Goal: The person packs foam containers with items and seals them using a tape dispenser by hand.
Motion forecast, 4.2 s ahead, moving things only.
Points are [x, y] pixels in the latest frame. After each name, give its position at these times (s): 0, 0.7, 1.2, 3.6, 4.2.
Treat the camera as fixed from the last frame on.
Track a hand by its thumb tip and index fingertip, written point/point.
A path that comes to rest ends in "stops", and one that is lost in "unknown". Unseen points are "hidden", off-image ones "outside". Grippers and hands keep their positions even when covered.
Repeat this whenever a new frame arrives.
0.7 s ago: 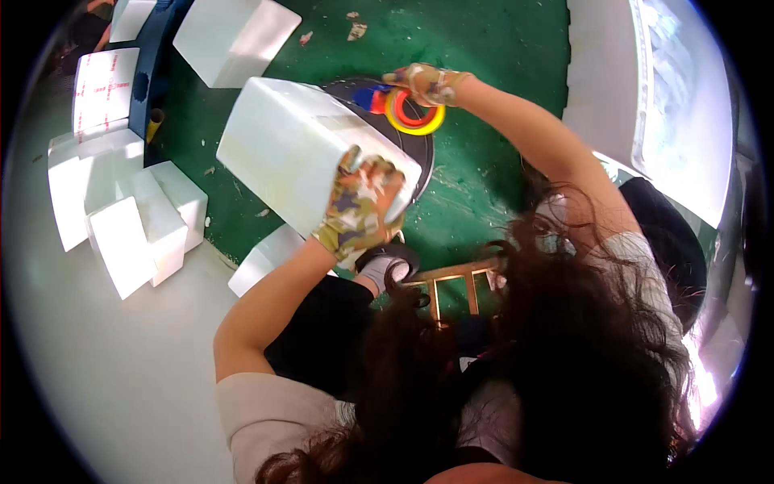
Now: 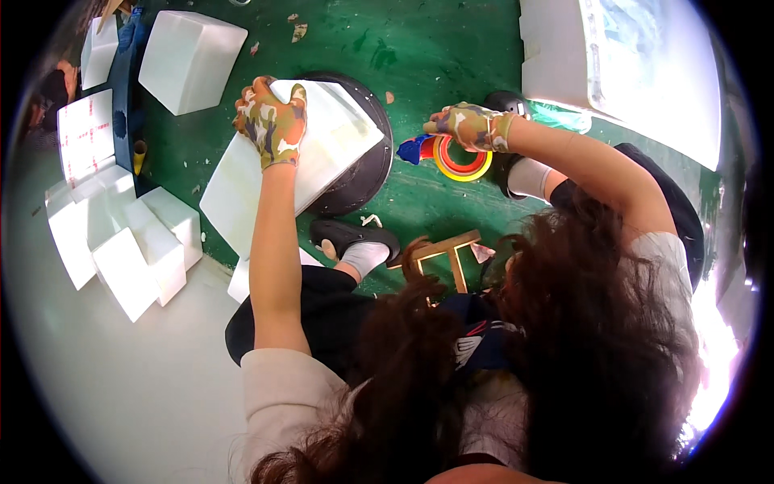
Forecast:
white foam box: [290, 163] [273, 165] [305, 158] [129, 304] [129, 304]
red and blue tape dispenser with yellow tape: [452, 154] [457, 151] [381, 62] [166, 234] [255, 183]
left hand: [296, 91]/[272, 82] [394, 132]/[380, 129] [286, 240]/[287, 228] [242, 370]/[233, 360] [271, 323]/[270, 313]
right hand: [458, 140]/[429, 134] [459, 140]/[430, 128] [389, 68]/[372, 56] [171, 233]/[165, 239] [261, 193]/[252, 187]

